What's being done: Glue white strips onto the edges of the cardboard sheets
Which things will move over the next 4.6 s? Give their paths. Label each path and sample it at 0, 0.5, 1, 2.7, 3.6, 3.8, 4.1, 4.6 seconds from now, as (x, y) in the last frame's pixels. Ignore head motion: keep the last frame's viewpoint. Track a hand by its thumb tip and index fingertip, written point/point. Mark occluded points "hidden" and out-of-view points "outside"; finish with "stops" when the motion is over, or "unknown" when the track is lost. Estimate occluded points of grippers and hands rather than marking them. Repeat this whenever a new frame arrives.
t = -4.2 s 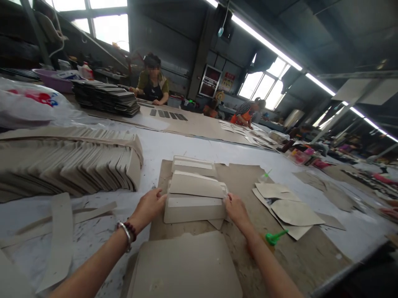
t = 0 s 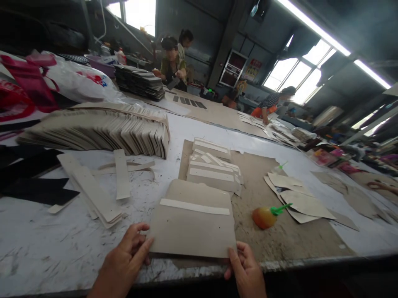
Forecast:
grey cardboard sheet: (194, 220) (192, 219) (192, 219) (192, 219) (185, 224) stops
wide white strip: (122, 174) (122, 174) (122, 174) (171, 278) (187, 230) stops
left hand: (154, 237)/(147, 231) (131, 236)/(129, 229) (107, 220)/(103, 206) (162, 274)/(160, 262) (160, 213)/(160, 218) (165, 215)/(165, 223) (166, 217)/(169, 223) (166, 219)/(167, 226)
right hand: (231, 246)/(230, 248) (234, 247)/(236, 243) (139, 225)/(135, 223) unknown

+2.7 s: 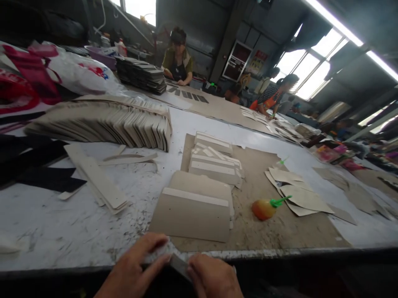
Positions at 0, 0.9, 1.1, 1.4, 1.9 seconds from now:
wide white strip: (174, 259) (189, 218) stops
left hand: (166, 254)/(164, 244) (163, 201)/(164, 205) (168, 203)/(169, 210) (170, 204)/(172, 210) (169, 206)/(170, 213)

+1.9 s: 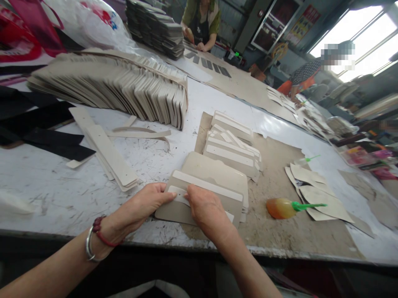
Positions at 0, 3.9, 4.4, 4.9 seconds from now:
grey cardboard sheet: (201, 201) (196, 225) (196, 237) (200, 234)
wide white strip: (200, 205) (201, 224) (201, 235) (203, 235)
right hand: (187, 196)/(188, 198) (246, 237)/(237, 225) (248, 249)/(240, 234) (246, 245)/(237, 231)

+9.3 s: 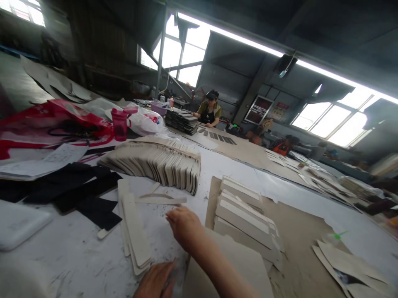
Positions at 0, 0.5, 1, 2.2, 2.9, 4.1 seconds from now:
narrow white strip: (162, 200) (158, 190) (177, 262) outside (221, 259) (227, 257)
right hand: (172, 218)/(169, 221) (166, 200)/(163, 202) (185, 274)/(189, 283) outside (217, 253)/(220, 260) (217, 249)/(219, 259)

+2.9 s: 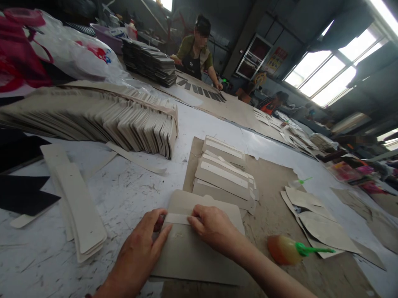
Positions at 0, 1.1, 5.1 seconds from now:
grey cardboard sheet: (199, 240) (199, 240) (188, 286)
narrow white strip: (196, 223) (203, 221) (192, 239)
left hand: (169, 223)/(167, 214) (169, 230)/(175, 211) (158, 257)/(149, 237)
right hand: (192, 218)/(194, 223) (193, 214)/(194, 221) (277, 288)/(257, 263)

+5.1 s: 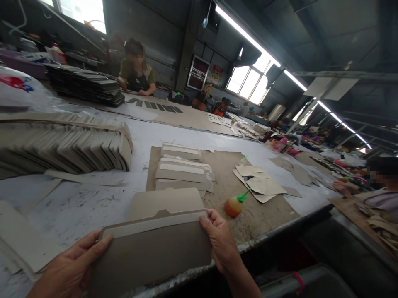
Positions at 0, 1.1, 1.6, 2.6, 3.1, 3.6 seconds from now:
grey cardboard sheet: (152, 252) (155, 246) (160, 234) stops
narrow white strip: (155, 223) (159, 220) (161, 216) (166, 213) (168, 217) (168, 217)
wide white strip: (25, 236) (25, 236) (25, 236) (25, 236) (25, 236) outside
left hand: (119, 239)/(111, 235) (125, 221)/(120, 225) (132, 208)/(125, 217) (129, 215)/(126, 220) (1, 277)/(6, 272) unknown
right hand: (202, 214)/(199, 212) (199, 207)/(198, 209) (200, 199)/(197, 204) (200, 206)/(199, 206) (95, 232)/(92, 234) outside/(6, 245)

